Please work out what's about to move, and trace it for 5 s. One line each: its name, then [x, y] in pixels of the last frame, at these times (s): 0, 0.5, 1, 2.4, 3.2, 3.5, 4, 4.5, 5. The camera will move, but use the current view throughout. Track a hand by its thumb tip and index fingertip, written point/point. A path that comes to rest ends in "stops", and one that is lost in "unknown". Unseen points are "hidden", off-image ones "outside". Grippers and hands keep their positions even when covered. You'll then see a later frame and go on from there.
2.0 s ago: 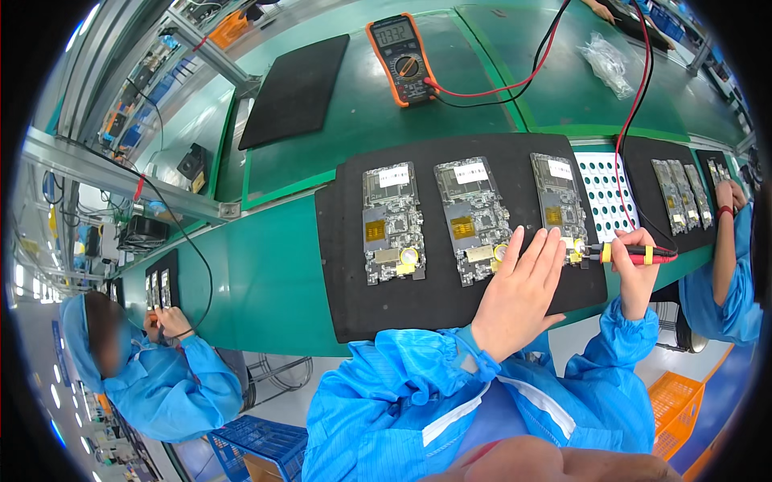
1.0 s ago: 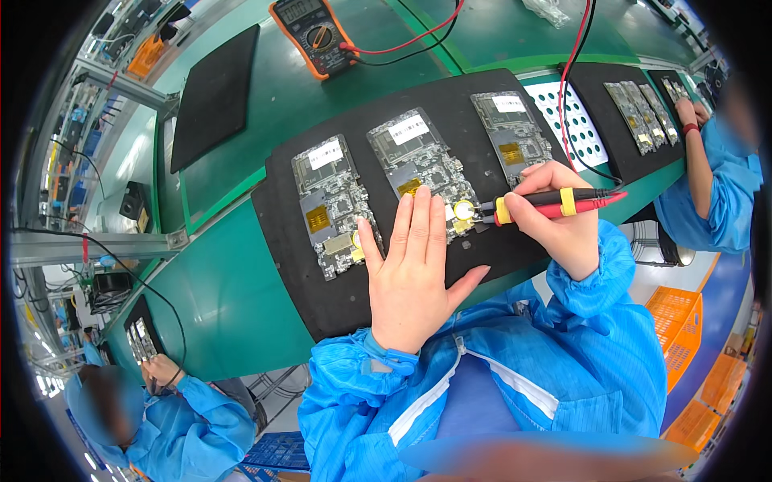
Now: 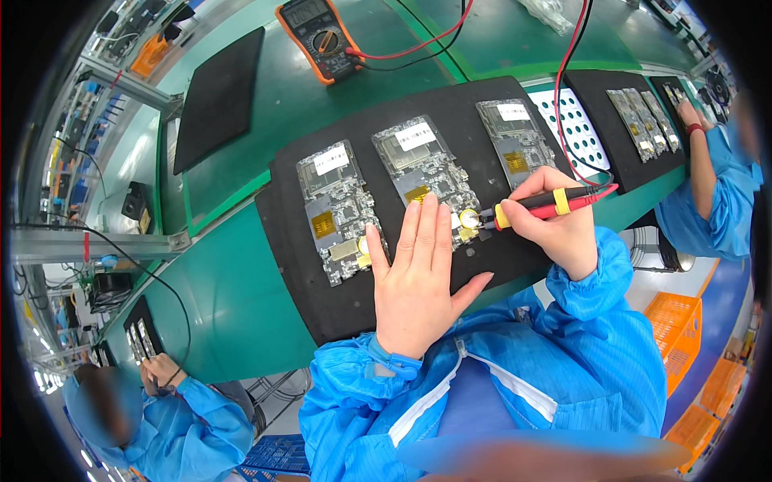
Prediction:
red and black multimeter probes taped together: [536, 207] [536, 207] [535, 205] [460, 243] [454, 243] [449, 244] [446, 245] [620, 175] [674, 186]
left hand: [479, 275]/[439, 210] [485, 276]/[445, 206] [481, 275]/[442, 207] [422, 285]/[364, 237] stops
right hand: [504, 208]/[515, 205] [507, 208]/[519, 207] [507, 204]/[518, 201] [425, 249]/[435, 238] [422, 246]/[436, 239] [421, 247]/[435, 241] [417, 247]/[431, 241] [627, 142]/[613, 165] [677, 164]/[670, 180]

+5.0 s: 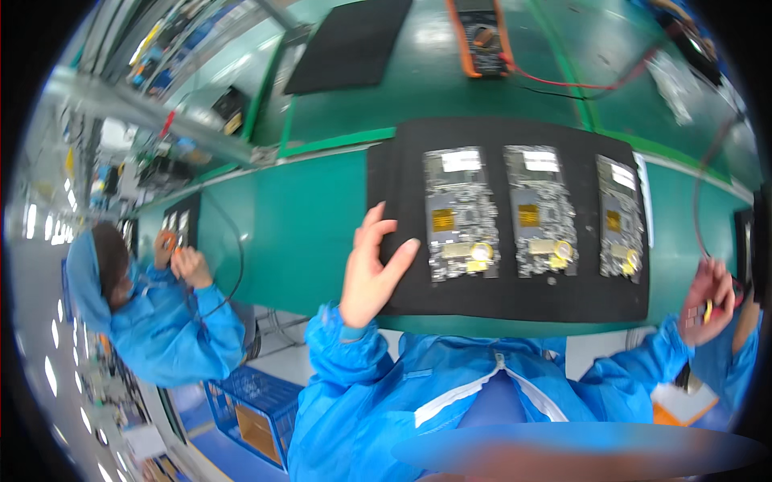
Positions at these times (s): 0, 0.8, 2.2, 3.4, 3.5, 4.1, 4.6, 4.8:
red and black multimeter probes taped together: [718, 304] [666, 257] [651, 268] stops
black foam tray with three circuit boards: [528, 219] [534, 203] [517, 230] stops
left hand: [413, 248]/[396, 227] [424, 240]/[402, 200] [367, 242]/[393, 210] [356, 247]/[385, 210] stops
right hand: [728, 285]/[717, 297] [678, 236]/[659, 222] [659, 242]/[639, 206] stops

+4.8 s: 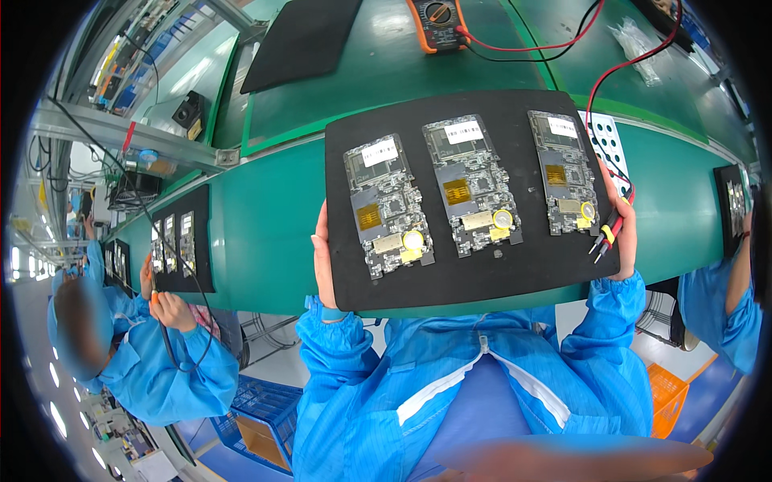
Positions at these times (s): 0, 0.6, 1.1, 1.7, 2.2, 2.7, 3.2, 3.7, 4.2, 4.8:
red and black multimeter probes taped together: [613, 225] [615, 225] [617, 223] [658, 243] [661, 248] [649, 259] [634, 222] [645, 241] [658, 253] [633, 238]
left hand: [310, 234]/[333, 197] [313, 232]/[339, 194] [315, 232]/[338, 197] [378, 336]/[367, 270] [375, 286]/[368, 276] [407, 285]/[390, 245] [359, 269]/[359, 253] [351, 276]/[340, 239] [242, 302]/[223, 301] [226, 279]/[231, 269]
right hand: [619, 199]/[594, 161] [622, 199]/[596, 162] [624, 196]/[596, 163] [675, 217]/[641, 188] [673, 224]/[655, 236] [660, 238]/[643, 248] [624, 180]/[616, 195] [656, 213]/[643, 228] [666, 236]/[651, 245] [643, 218]/[625, 224]

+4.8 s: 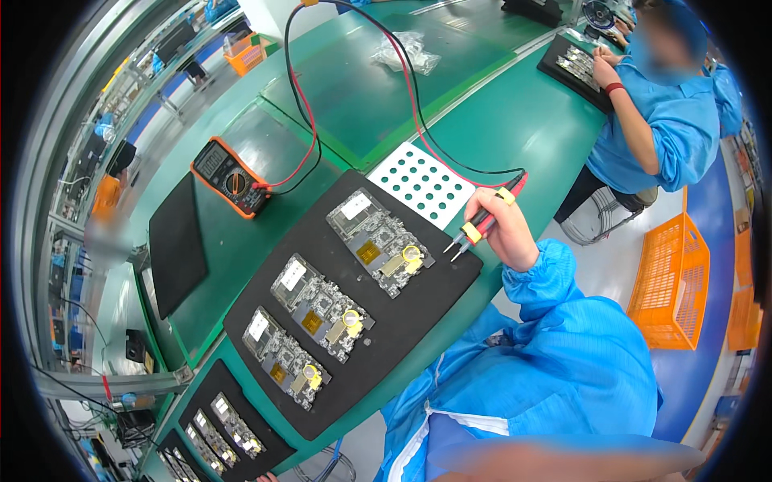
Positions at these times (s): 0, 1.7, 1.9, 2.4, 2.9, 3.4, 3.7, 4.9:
red and black multimeter probes taped together: [486, 217] [518, 192] [517, 200] [483, 209] [461, 213] [469, 217] [468, 210] [470, 205]
black foam tray with three circuit boards: [232, 428] [318, 319] [343, 298] stops
left hand: [247, 464]/[246, 454] [325, 424]/[308, 396] [356, 396]/[349, 366] [461, 328]/[402, 278] [427, 319]/[413, 273] [436, 329]/[417, 273] [435, 312]/[419, 272] [452, 319]/[419, 269]
right hand: [480, 194]/[470, 215] [514, 174]/[506, 191] [514, 178]/[504, 200] [454, 222]/[462, 214] [432, 227]/[441, 219] [441, 236]/[449, 224] [440, 229]/[452, 217] [444, 221]/[455, 213]

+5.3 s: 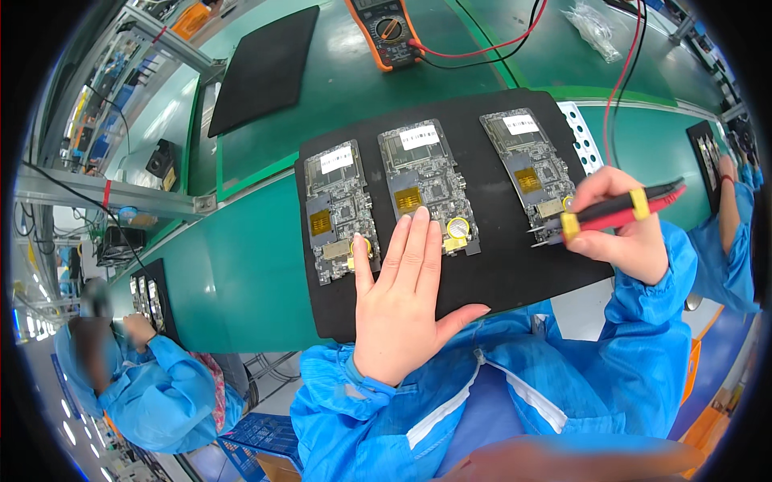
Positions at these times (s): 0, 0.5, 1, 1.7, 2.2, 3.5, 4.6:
red and black multimeter probes taped together: [607, 214] [528, 219] [528, 223] [526, 223] [526, 220] [442, 249] [431, 255]
left hand: [475, 310]/[430, 222] [477, 304]/[432, 228] [476, 302]/[434, 230] [478, 302]/[438, 229] [477, 302]/[438, 228] [413, 311]/[358, 247] [409, 311]/[356, 251]
right hand: [572, 242]/[580, 211] [490, 244]/[497, 214] [491, 247]/[501, 219] [490, 246]/[504, 221] [490, 244]/[503, 218] [416, 281]/[412, 247] [407, 280]/[410, 250]

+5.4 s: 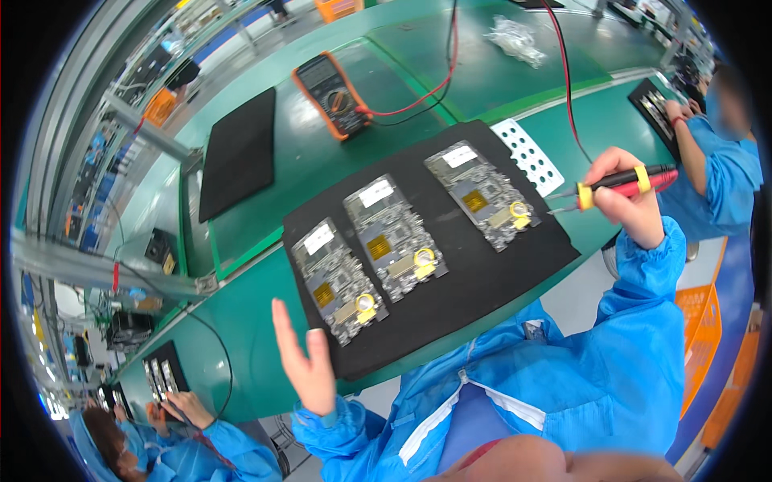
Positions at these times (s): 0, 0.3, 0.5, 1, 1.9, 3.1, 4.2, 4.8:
red and black multimeter probes taped together: [616, 187] [601, 201] [577, 189] [576, 187] [642, 180] [700, 234] [513, 253] [510, 259]
black foam tray with three circuit boards: [420, 247] [410, 244] [406, 245] [397, 243] [416, 246] [616, 129] [609, 145] [609, 145]
black foam tray with three circuit boards: [164, 374] [164, 374] [164, 374] [164, 374] [164, 374] [164, 374] [164, 374] [252, 351]
white perforated plate: [528, 157] [528, 157] [527, 161] [526, 161] [470, 167] [633, 87] hidden hidden
stack of black foam trays: hidden hidden hidden hidden hidden [575, 155] [576, 186] [576, 186]
left hand: [320, 329]/[286, 300] [288, 312]/[304, 296] [285, 308]/[300, 297] [277, 302]/[292, 288] [306, 304]/[314, 287] [584, 147]/[541, 152] [306, 386]/[275, 391] [317, 375]/[302, 377]
right hand: [596, 194]/[587, 185] [591, 182]/[578, 201] [563, 174]/[553, 181] [565, 171]/[550, 180] [638, 164]/[611, 161] [704, 218]/[680, 207] [499, 238]/[485, 256] [496, 245]/[484, 265]

